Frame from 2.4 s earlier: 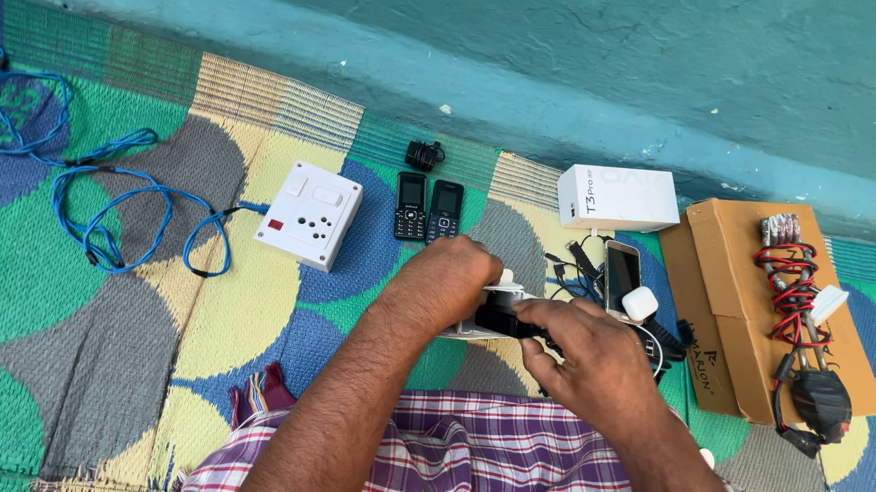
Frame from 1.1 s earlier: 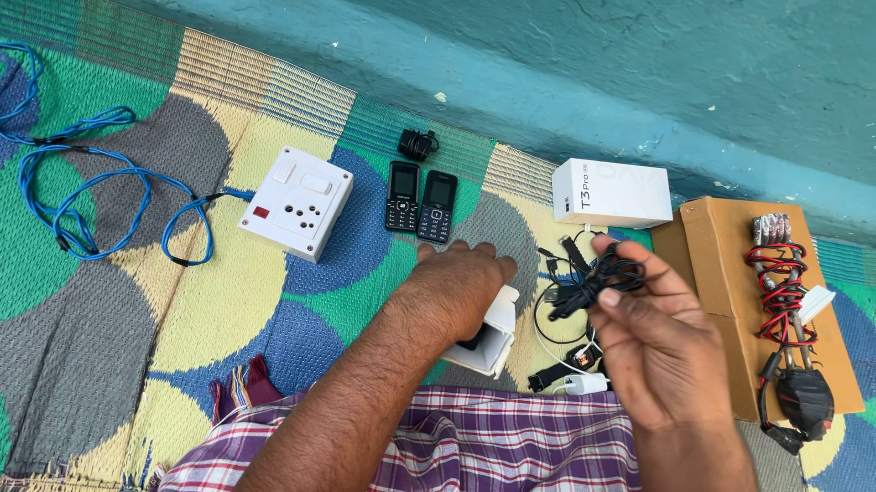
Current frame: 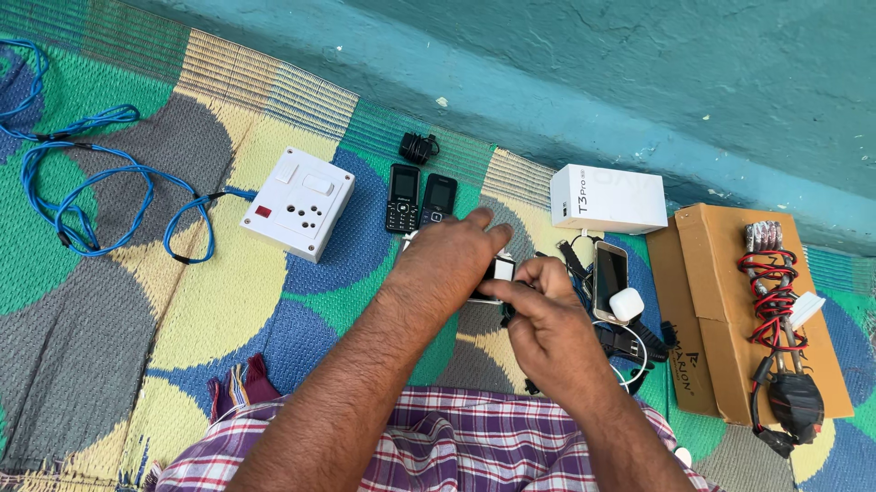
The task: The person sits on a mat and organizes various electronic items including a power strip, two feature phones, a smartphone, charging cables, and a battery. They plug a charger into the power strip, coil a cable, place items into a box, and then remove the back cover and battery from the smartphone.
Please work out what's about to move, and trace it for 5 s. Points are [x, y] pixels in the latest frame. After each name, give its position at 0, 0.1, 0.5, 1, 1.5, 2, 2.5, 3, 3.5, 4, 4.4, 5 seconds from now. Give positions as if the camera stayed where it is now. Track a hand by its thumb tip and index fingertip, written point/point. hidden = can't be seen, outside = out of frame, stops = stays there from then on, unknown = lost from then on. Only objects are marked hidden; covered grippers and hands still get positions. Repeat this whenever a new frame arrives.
black trimmer carton with white flaps: [482, 276] [486, 276] [495, 292] [493, 295] [497, 287] [497, 268] [495, 249] [496, 250] [501, 287] [509, 293] [471, 266] [453, 275]
bundled black cable: [509, 314] [511, 316] [524, 308] [480, 292] [493, 285] [499, 275] [489, 255] [572, 261] [632, 320] [511, 359] stops
left hand: [478, 277]/[505, 233] [480, 271]/[496, 241] [485, 276]/[496, 268] [497, 282]/[500, 268] [495, 280]/[497, 249] [488, 254]/[487, 247] [476, 234]/[490, 229] [475, 266]/[483, 249] [475, 295]/[489, 233] [492, 280]/[482, 273] [491, 287]/[483, 285] [497, 294]/[491, 286]
right hand: [522, 323]/[484, 295] [527, 323]/[491, 294] [531, 326]/[557, 312] [506, 316]/[506, 292] [506, 310]/[520, 277] [511, 299]/[517, 279] [518, 289]/[485, 270] [593, 233]/[583, 236] [585, 292]/[580, 278] [558, 290]/[563, 271] [510, 337]/[518, 310] [504, 324]/[496, 312]

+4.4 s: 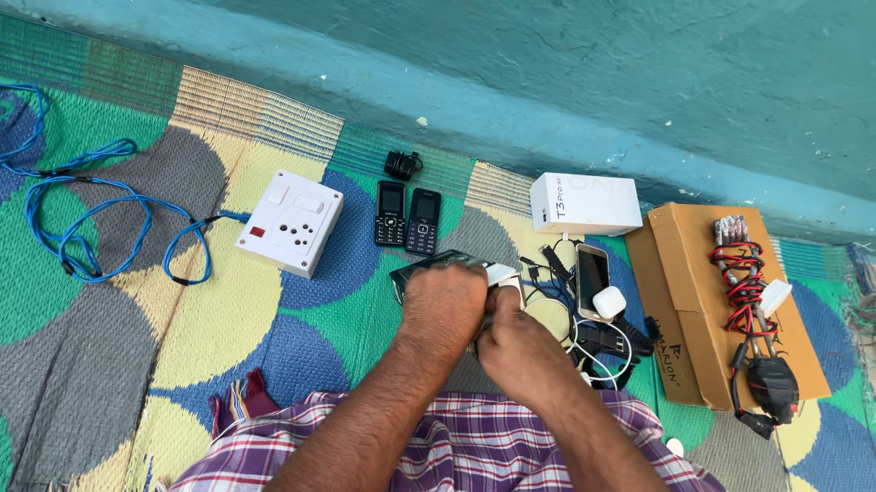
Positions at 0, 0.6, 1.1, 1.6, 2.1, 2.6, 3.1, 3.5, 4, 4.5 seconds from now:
black trimmer carton with white flaps: [454, 273] [438, 282] [442, 275] [448, 277] [476, 293] [463, 300] stops
black USB plug adapter: hidden hidden hidden hidden [565, 311] [494, 386] [502, 331] [484, 306] [469, 303] [461, 298]
left hand: [474, 292]/[467, 290] [480, 298]/[474, 291] [482, 302]/[477, 279] [494, 312]/[499, 281] [478, 300]/[483, 271] [449, 297]/[457, 272] [447, 301]/[458, 268] [446, 284]/[443, 272] [451, 285]/[453, 276] [455, 283]/[454, 276]
right hand: [494, 337]/[501, 312] [488, 326]/[481, 316] [492, 317]/[481, 300] [506, 313]/[512, 303] [584, 298]/[597, 280] [515, 368]/[457, 334] [516, 327]/[491, 298] [481, 324]/[487, 301] [493, 322]/[487, 312] [495, 320]/[493, 301]

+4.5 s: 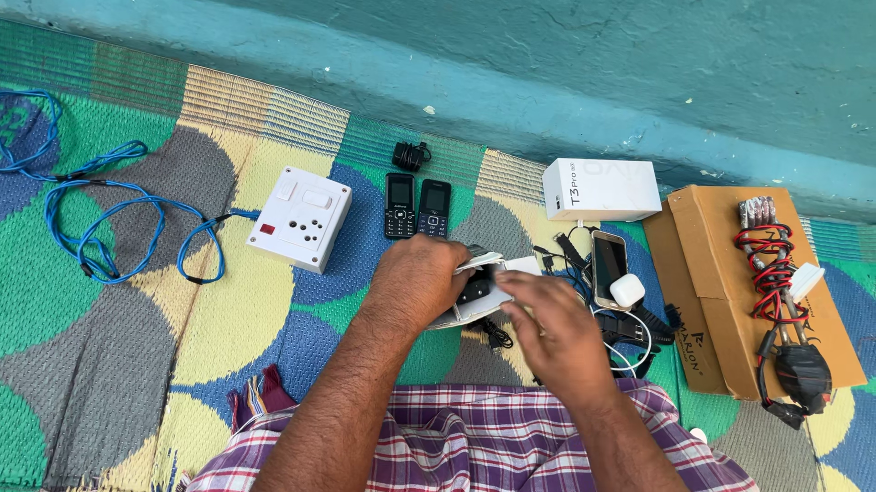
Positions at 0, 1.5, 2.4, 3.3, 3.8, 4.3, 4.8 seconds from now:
bundled black cable: [494, 333] [498, 301] [483, 289] [477, 303] [482, 298] [493, 293] [490, 291]
left hand: [467, 272]/[465, 265] [471, 284]/[472, 266] [474, 283]/[472, 260] [476, 282]/[475, 265] [471, 289]/[480, 269] stops
right hand: [508, 308]/[506, 289] [516, 317]/[533, 308] [498, 306]/[514, 322] [491, 324]/[495, 292] [505, 305]/[509, 298] [507, 312]/[511, 296] [493, 308]/[502, 297]

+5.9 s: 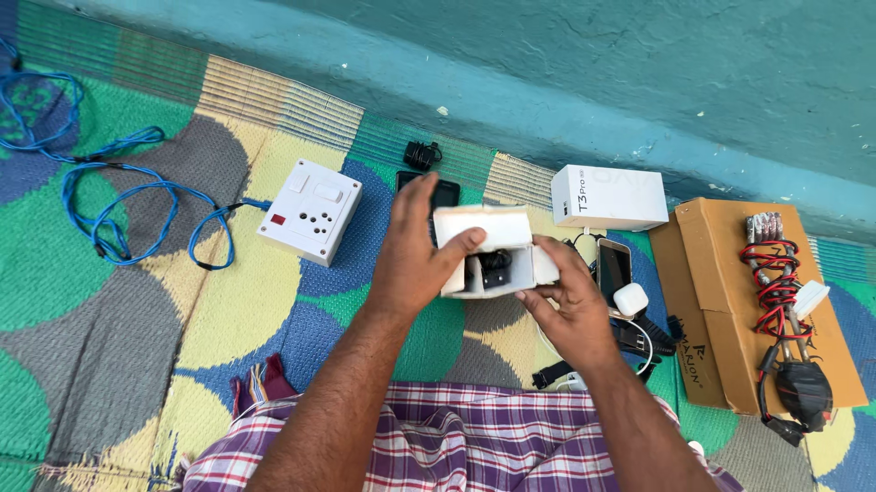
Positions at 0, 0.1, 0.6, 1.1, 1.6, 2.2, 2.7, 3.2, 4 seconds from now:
black trimmer carton with white flaps: [486, 257] [485, 245] [500, 275] [503, 270] [504, 285] [507, 284] [502, 275] [522, 284] [576, 284]
bundled black cable: [495, 265] [496, 251] [511, 283] [515, 278] hidden hidden hidden hidden hidden
left hand: [485, 236]/[431, 174] [479, 250]/[419, 188] [474, 303]/[461, 247] [463, 263]/[456, 231] [477, 272]/[477, 230] [482, 289]/[481, 270] [485, 287]/[484, 259] [509, 305]/[475, 221] [348, 255]/[279, 185]
right hand: [521, 295]/[534, 244] [522, 285]/[564, 228] [548, 279]/[558, 230] [560, 256]/[548, 223] [551, 289]/[543, 267] [537, 309]/[536, 286] [515, 297]/[534, 264] [565, 276]/[572, 247] [656, 251]/[649, 232]

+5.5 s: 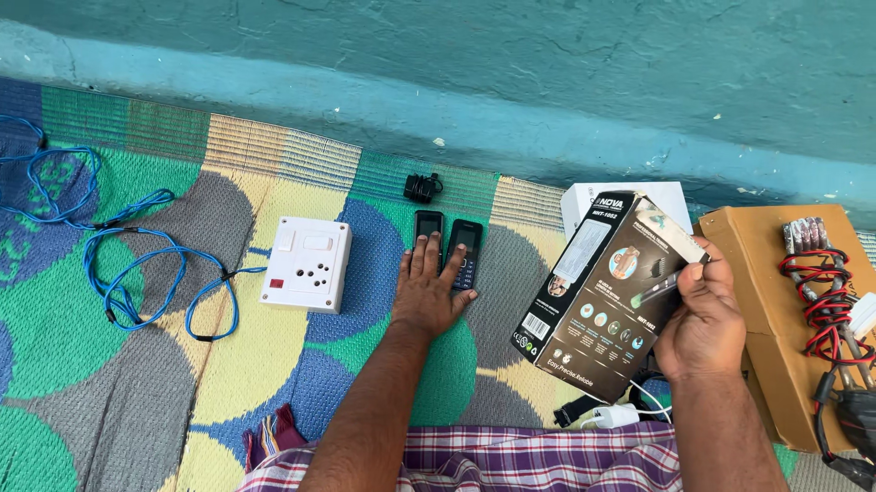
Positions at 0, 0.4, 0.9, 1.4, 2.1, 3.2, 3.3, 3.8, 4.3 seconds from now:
black trimmer carton with white flaps: [605, 294] [599, 295] [449, 228] [387, 196] [380, 197] [376, 203] stops
white socket box with blue cord: [307, 264] [307, 264] [307, 260] [281, 276] [271, 283] [271, 283] [271, 283] [269, 273] [274, 270]
small black charger with wrapped cord: [423, 187] [423, 187] hidden hidden [429, 195] [444, 184] stops
left hand: [476, 290]/[460, 243] [471, 293]/[456, 244] [372, 304]/[349, 235] [310, 325]/[272, 250] [416, 267]/[399, 218] [447, 302]/[431, 257] [448, 301]/[432, 254] [327, 293]/[254, 272] [317, 313]/[270, 266]
right hand: [694, 262]/[689, 239] [684, 259]/[677, 238] [490, 182]/[492, 167] [402, 146]/[410, 137] [426, 213]/[425, 179] [448, 278]/[457, 239] [447, 277]/[457, 238] [453, 299]/[472, 254] [460, 316]/[477, 274]

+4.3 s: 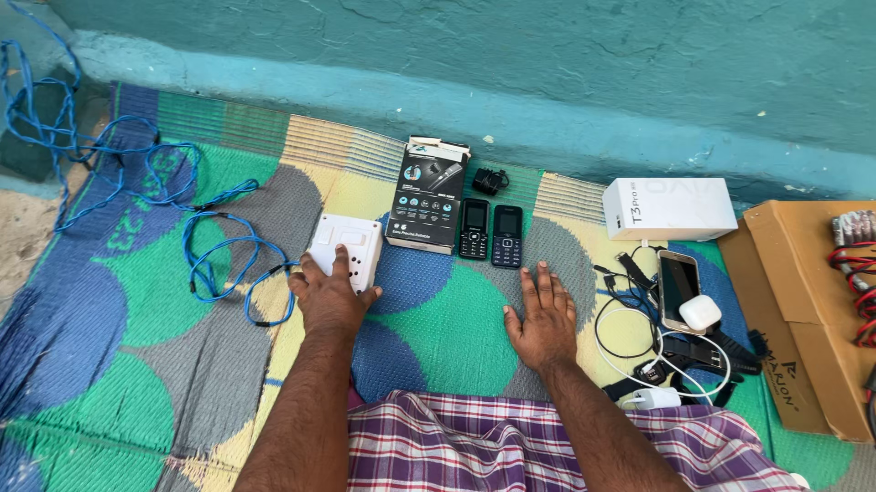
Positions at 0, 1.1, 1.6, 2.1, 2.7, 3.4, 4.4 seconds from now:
left hand: [378, 297]/[339, 253] [497, 311]/[485, 271] [503, 309]/[496, 267] [503, 309]/[496, 267] [487, 374]/[475, 335] [518, 443]/[499, 426] [524, 391]/[515, 354]
right hand: [509, 309]/[527, 270] [509, 278]/[506, 248] [509, 281]/[509, 246] [507, 279]/[522, 241] [519, 366]/[541, 327] [557, 395]/[566, 361] [668, 303]/[713, 296]

